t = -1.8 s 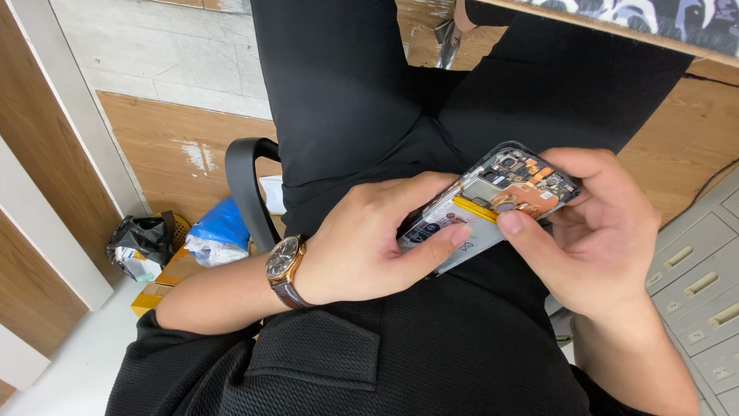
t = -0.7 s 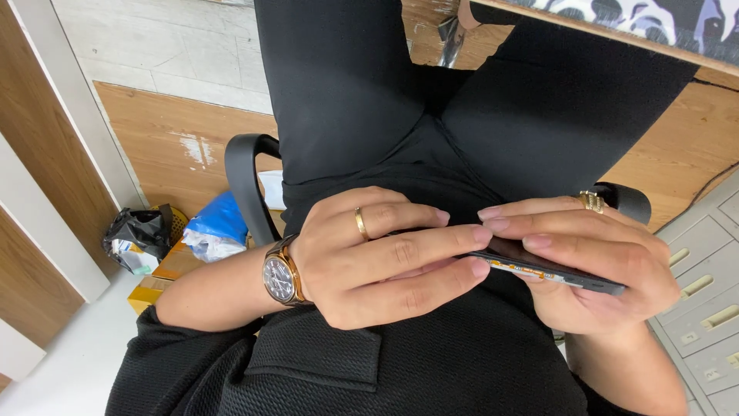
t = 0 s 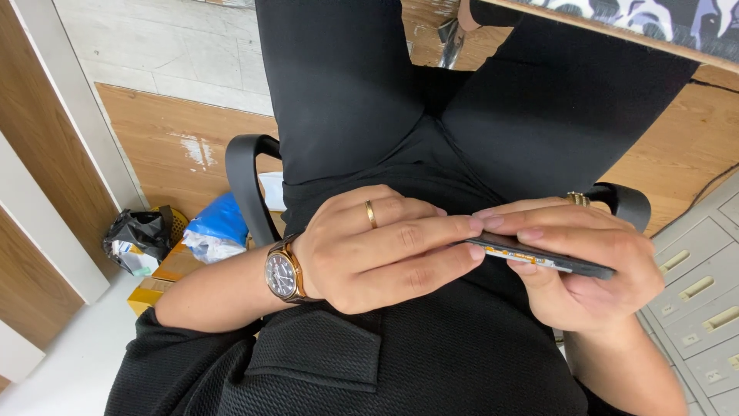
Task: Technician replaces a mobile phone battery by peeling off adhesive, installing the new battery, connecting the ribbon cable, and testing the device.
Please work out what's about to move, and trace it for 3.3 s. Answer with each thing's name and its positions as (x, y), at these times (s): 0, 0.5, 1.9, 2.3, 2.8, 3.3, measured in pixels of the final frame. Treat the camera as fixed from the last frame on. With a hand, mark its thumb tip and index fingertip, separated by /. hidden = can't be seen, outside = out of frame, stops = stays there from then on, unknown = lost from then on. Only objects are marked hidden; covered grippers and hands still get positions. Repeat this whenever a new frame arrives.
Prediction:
realme phone with exposed battery: (508, 250) (498, 220) (480, 208) (479, 208) (431, 184) hidden
left hand: (467, 254)/(475, 251) (450, 224)/(467, 214) (451, 201)/(463, 196) (448, 200)/(462, 194) (432, 236)/(450, 126) unknown
right hand: (513, 252)/(531, 236) (501, 227)/(520, 204) (510, 213)/(510, 190) (508, 213)/(510, 186) (587, 225)/(486, 161) (487, 217)/(464, 189)

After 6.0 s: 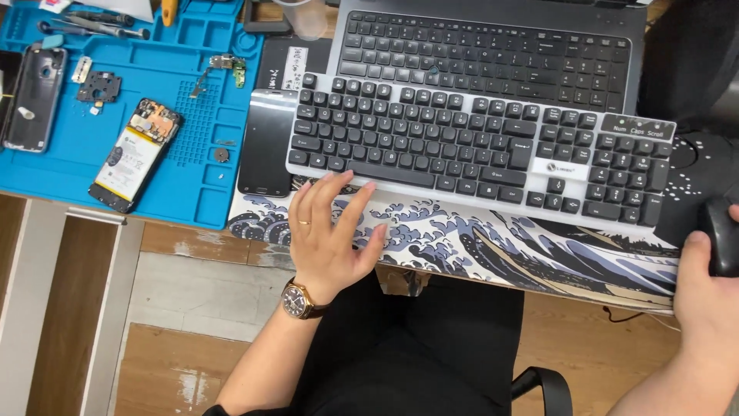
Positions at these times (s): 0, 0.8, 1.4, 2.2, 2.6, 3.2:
black computer mouse: (721, 235) outside outside outside outside outside
left hand: (383, 221)/(373, 186) (387, 218)/(383, 197) (390, 222)/(387, 204) (393, 267)/(393, 247) (391, 279)/(393, 261) (393, 287)/(389, 271)
right hand: (705, 236)/(735, 210) (722, 239)/outside (720, 237)/outside outside outside outside

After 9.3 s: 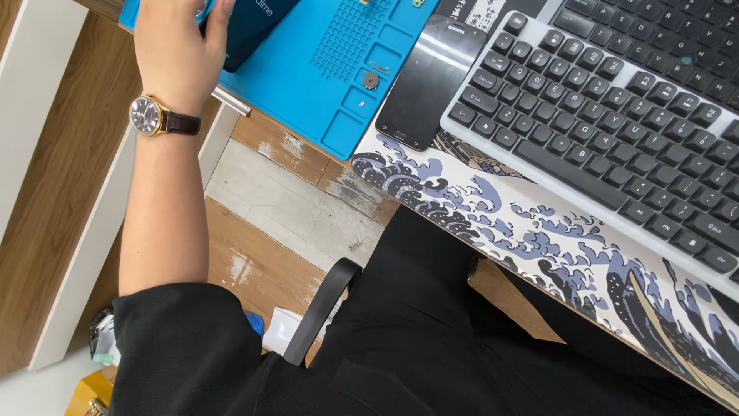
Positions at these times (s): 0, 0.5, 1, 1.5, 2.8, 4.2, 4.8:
realme phone with exposed battery: (252, 21) (347, 63) (474, 119) (650, 196) (552, 292) hidden outside

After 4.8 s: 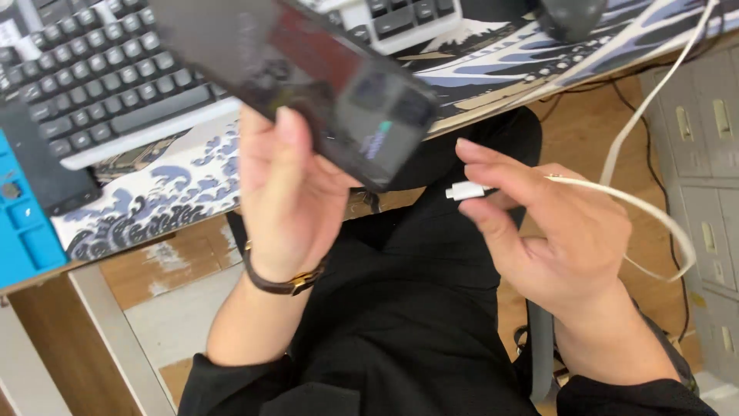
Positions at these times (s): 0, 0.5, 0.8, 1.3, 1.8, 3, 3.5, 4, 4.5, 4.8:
realme phone with exposed battery: (303, 72) (280, 96) (282, 91) (261, 93) (233, 105) (383, 112) (606, 68) outside outside outside
white charging cable: hidden (497, 157) (424, 125) (440, 195) (384, 132) hidden (647, 210) (633, 157) (713, 179) (667, 178)
left hand: (288, 124)/(289, 72) (265, 137)/(282, 93) (265, 135)/(281, 90) (257, 137)/(261, 96) (274, 156)/(245, 115) (396, 170)/(381, 152) (471, 222)/(477, 135) (350, 174)/(347, 142) (670, 103)/outside (621, 71)/(617, 46)
right hand: (465, 210)/(484, 164) (405, 167)/(414, 143) (387, 165)/(403, 141) (383, 139)/(391, 133) (388, 126)/(392, 129) (434, 219)/(538, 106) (577, 159)/(640, 29) outside outside outside

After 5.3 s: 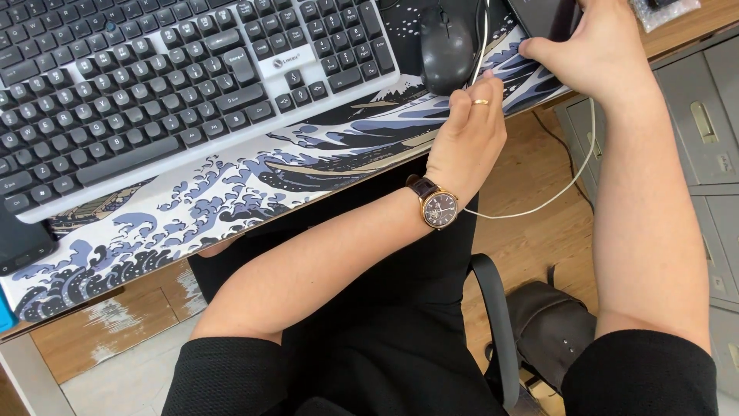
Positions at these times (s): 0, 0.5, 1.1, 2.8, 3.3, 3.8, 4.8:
realme phone with exposed battery: (548, 16) (608, 24) (530, 84) (123, 179) (154, 175) (184, 171) outside
white charging cable: (525, 213) (524, 207) (482, 223) (232, 294) (242, 291) (251, 289) (445, 237)
left hand: (484, 106)/(484, 70) (477, 104)/(474, 102) (526, 119)/(518, 90) (98, 203)/(148, 155) unknown
right hand: (529, 44)/(552, 14) outside (598, 108)/(537, 80) unknown

